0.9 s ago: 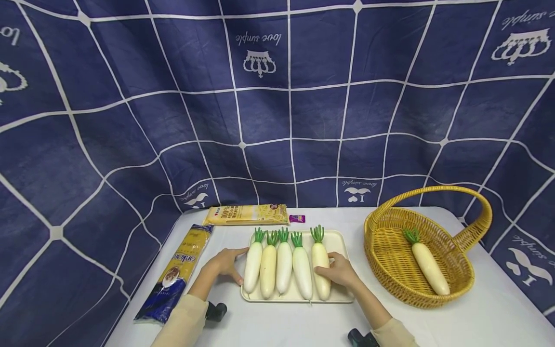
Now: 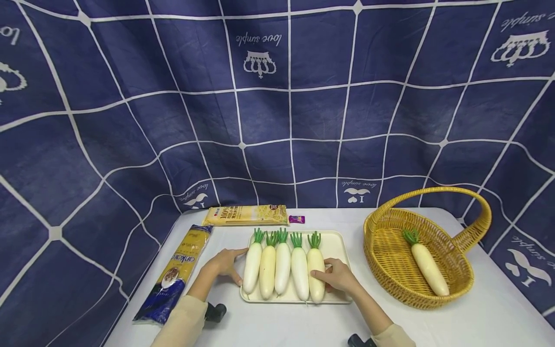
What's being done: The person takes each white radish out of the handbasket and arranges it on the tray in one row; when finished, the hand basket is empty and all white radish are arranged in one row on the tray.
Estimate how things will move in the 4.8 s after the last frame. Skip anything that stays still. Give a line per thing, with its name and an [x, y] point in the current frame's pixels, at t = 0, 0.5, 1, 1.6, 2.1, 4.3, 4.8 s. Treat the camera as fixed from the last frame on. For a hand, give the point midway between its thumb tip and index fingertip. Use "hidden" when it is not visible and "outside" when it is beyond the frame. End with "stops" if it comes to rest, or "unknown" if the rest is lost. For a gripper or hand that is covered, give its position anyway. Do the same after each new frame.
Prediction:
right hand: [314, 274] [317, 270] [329, 270] [372, 250] [395, 238] [430, 265] [428, 267]

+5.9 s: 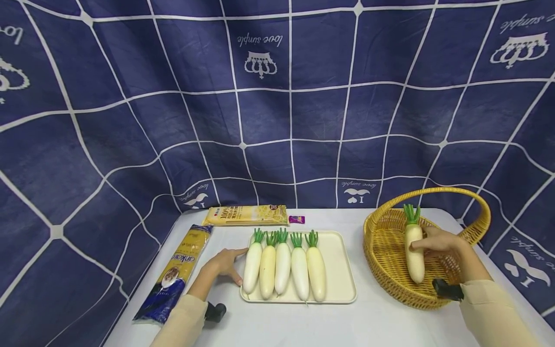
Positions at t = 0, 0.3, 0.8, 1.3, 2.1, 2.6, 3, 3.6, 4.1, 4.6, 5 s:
white radish with green top: [415, 251] [416, 247] [419, 244] [425, 244] [409, 255] [382, 260] [358, 267] [339, 269] [335, 272] stops
right hand: [415, 243] [414, 241] [421, 239] [427, 241] [413, 247] [385, 253] [356, 257] [337, 261] [334, 267] stops

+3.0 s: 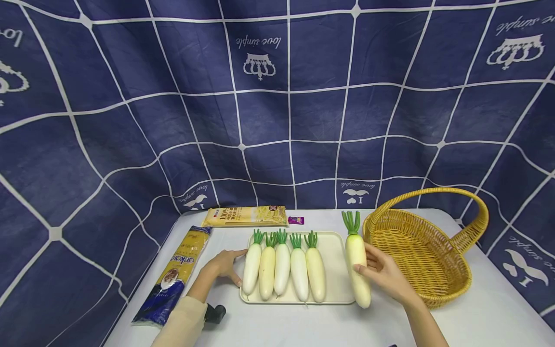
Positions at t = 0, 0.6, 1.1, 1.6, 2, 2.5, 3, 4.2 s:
white radish with green top: [357, 267] [338, 269] [335, 273] stops
right hand: [355, 258] [336, 262] [334, 267] [332, 269] stops

